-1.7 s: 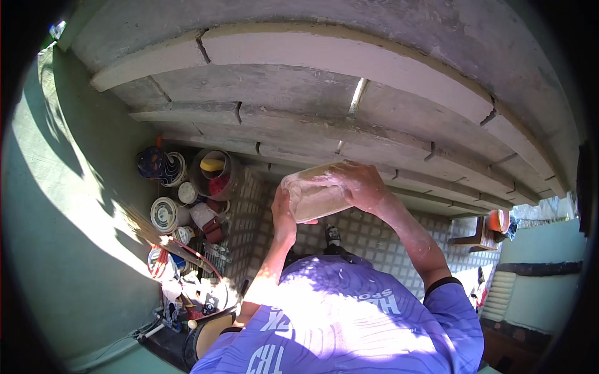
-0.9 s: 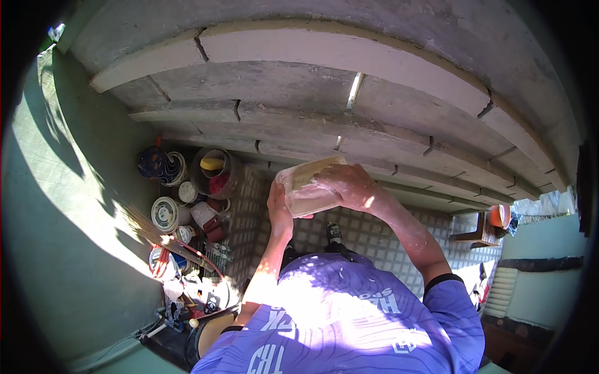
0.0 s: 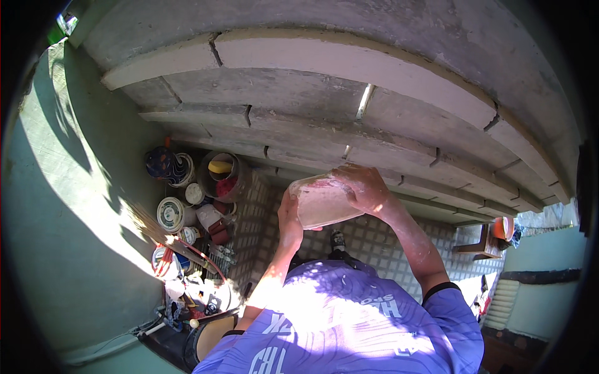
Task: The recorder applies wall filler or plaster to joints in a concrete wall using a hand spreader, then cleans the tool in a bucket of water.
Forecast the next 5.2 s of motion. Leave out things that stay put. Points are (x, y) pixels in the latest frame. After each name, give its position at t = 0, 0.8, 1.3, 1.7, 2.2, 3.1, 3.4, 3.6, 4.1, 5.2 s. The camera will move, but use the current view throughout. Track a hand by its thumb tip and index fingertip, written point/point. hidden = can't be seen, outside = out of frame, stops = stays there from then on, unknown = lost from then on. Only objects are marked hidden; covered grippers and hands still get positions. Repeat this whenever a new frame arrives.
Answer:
rectangular plastic filler tub: (326, 201) (326, 199) (324, 198) (326, 199) (324, 194) (324, 185) (323, 189) (322, 192) (316, 203) (202, 205)
red plastic hand spreader: (325, 184) (322, 193) (327, 190) (333, 196) (327, 189) (337, 168) (338, 168) (333, 173) (324, 185) (197, 183)
left hand: (293, 195)/(299, 184) (295, 195)/(302, 185) (293, 193)/(299, 184) (290, 194)/(297, 185) (292, 191)/(299, 182) (288, 190)/(290, 180) (289, 196)/(291, 185) (289, 202)/(288, 191) (284, 218)/(282, 206) (174, 218)/(180, 205)
right hand: (342, 194)/(326, 181) (333, 200)/(323, 192) (343, 194)/(329, 181) (345, 199)/(328, 187) (346, 196)/(330, 183) (361, 170)/(349, 155) (360, 164)/(357, 145) (351, 167)/(346, 151) (334, 181)/(325, 169) (226, 191)/(201, 174)

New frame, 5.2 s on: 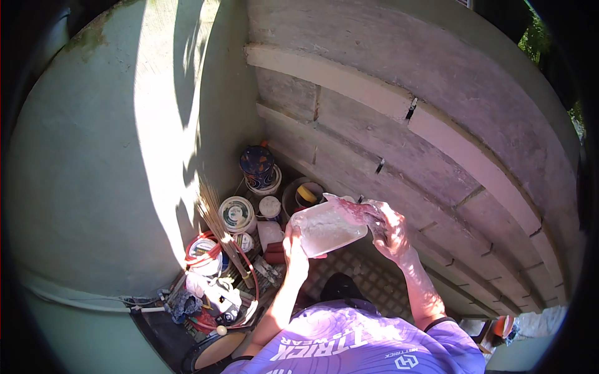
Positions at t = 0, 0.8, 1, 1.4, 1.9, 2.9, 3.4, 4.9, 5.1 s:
rectangular plastic filler tub: (328, 229) (281, 193) (276, 194) (272, 195) (276, 194) (270, 200) (274, 203) (267, 204) (267, 206)
red plastic hand spreader: (354, 210) (262, 41) (260, 55) (260, 49) (266, 51) (256, 46) (250, 51) (257, 27) (256, 47)
left hand: (294, 229)/(297, 218) (253, 207)/(255, 197) (247, 208)/(246, 199) (242, 204)/(240, 202) (244, 205)/(241, 200) (248, 220)/(241, 211) (246, 218)/(247, 214) (240, 221)/(242, 214) (240, 223)/(242, 216)
right hand: (377, 229)/(368, 206) (268, 49)/(259, 42) (262, 63)/(260, 62) (247, 54)/(247, 53) (262, 59)/(260, 59) (240, 50)/(240, 53) (233, 57)/(234, 59) (260, 38)/(258, 34) (246, 52)/(249, 52)

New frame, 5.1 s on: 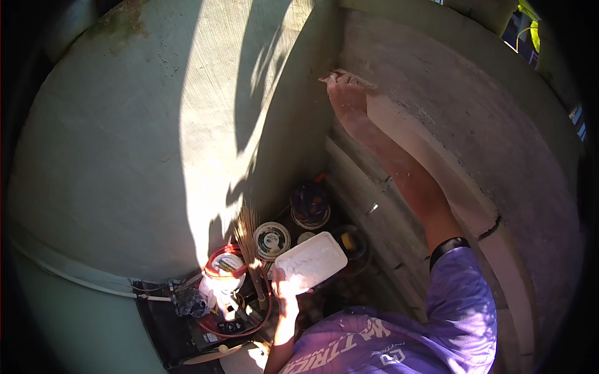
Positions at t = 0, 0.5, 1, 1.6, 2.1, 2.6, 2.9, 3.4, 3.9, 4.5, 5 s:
rectangular plastic filler tub: (310, 264) (308, 262) (308, 259) (310, 267) (317, 282) (317, 286) (315, 282) (316, 275) stops
red plastic hand spreader: (346, 79) (345, 77) (312, 88) (368, 137) (389, 108) (399, 86) (398, 89) (403, 96) (400, 93) (410, 101) (404, 93)
left hand: (277, 276)/(281, 264) (275, 273)/(281, 260) (275, 277)/(273, 261) (276, 275)/(283, 265) (281, 286)/(291, 277) (280, 291)/(292, 281) (279, 288)/(292, 280) (282, 280)/(291, 275) (285, 275)/(293, 270) stops
right hand: (334, 82)/(337, 82) (325, 79)/(326, 81) (308, 92)/(309, 94) (363, 156)/(361, 151) (384, 129)/(387, 128) (401, 91)/(400, 93) (404, 97)/(407, 101) (405, 83)/(403, 81) (410, 89)/(402, 76) (414, 88)/(407, 77) (407, 88)/(408, 86)

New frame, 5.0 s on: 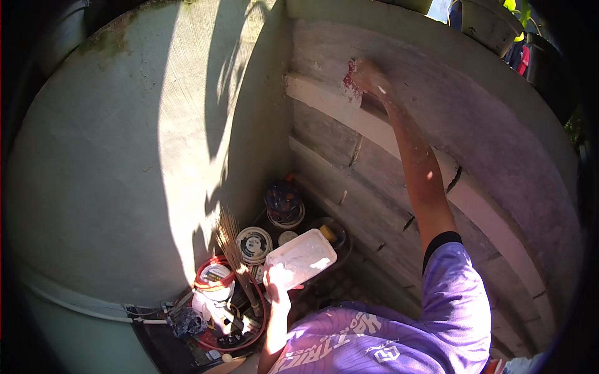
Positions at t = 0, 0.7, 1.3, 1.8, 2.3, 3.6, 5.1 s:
rectangular plastic filler tub: (301, 260) (300, 260) (306, 262) (305, 262) (309, 261) (323, 266) (326, 279)
red plastic hand spreader: (353, 84) (354, 84) (355, 86) (359, 89) (362, 89) (415, 170) (371, 252)
left hand: (271, 269)/(278, 265) (269, 268)/(275, 263) (274, 268)/(279, 261) (272, 267)/(276, 260) (277, 267)/(280, 258) (290, 271)/(293, 261) (294, 285)/(292, 273)
right hand: (354, 79)/(355, 77) (358, 79)/(358, 76) (360, 80)/(359, 75) (368, 81)/(361, 74) (370, 83)/(364, 77) (411, 186)/(409, 166) (388, 256)/(383, 238)

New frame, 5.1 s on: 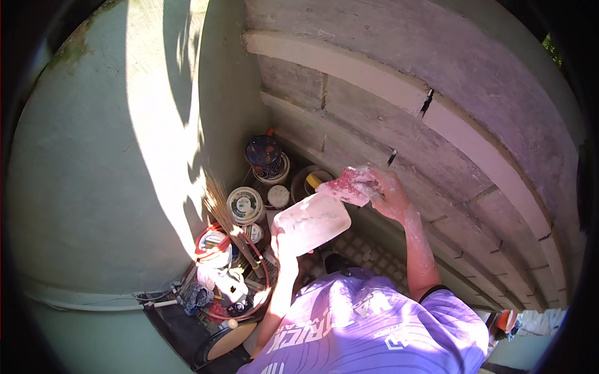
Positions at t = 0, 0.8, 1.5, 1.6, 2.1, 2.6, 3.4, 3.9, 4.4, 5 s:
rectangular plastic filler tub: (312, 224) (362, 268) (442, 307) (450, 314) (452, 323) (444, 328) (443, 325) (442, 325) (437, 319) (418, 299)
red plastic hand spreader: (348, 187) (374, 260) (452, 306) (456, 311) (470, 316) (461, 329) (458, 327) (452, 332) (456, 322) (449, 298)
left hand: (279, 234)/(278, 223) (334, 258)/(337, 244) (427, 301)/(427, 289) (439, 307)/(440, 295) (445, 321)/(445, 309) (435, 325)/(436, 312) (433, 322)/(434, 311) (432, 322)/(433, 310) (423, 318)/(423, 305) (404, 295)/(406, 282)
right hand: (368, 190)/(359, 170) (380, 261)/(373, 248) (456, 307)/(450, 293) (462, 313)/(460, 297) (479, 314)/(478, 301) (469, 328)/(466, 317) (463, 330)/(461, 316) (462, 333)/(458, 321) (463, 320)/(462, 309) (457, 297)/(460, 287)

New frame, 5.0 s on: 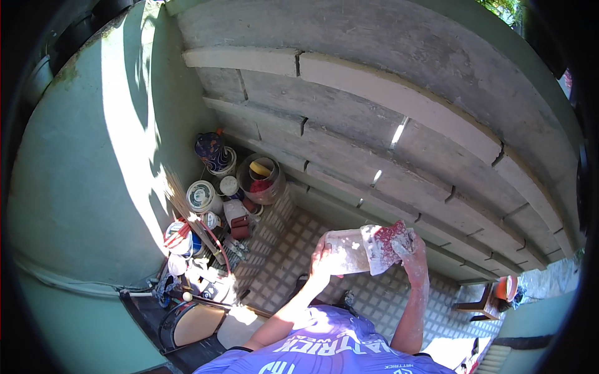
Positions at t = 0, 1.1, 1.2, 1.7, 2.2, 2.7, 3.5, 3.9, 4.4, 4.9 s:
rectangular plastic filler tub: (350, 252) (303, 220) (294, 219) (231, 219) (204, 224) (200, 212) stops
red plastic hand spreader: (385, 246) (338, 178) (328, 170) (229, 87) (218, 82) (206, 79) (227, 74) (215, 54) (229, 65) (219, 59)
left hand: (329, 246)/(334, 235) (271, 218)/(277, 212) (263, 220)/(269, 214) (211, 229)/(217, 222) (179, 234)/(189, 230) (177, 224)/(186, 220) stops
right hand: (394, 243)/(398, 233) (355, 181)/(349, 171) (343, 176)/(339, 166) (238, 108)/(228, 93) (213, 93)/(210, 83) (204, 89)/(198, 81) (224, 87)/(219, 78) (212, 61)/(212, 56) (225, 79)/(219, 72) (214, 74)/(209, 66)

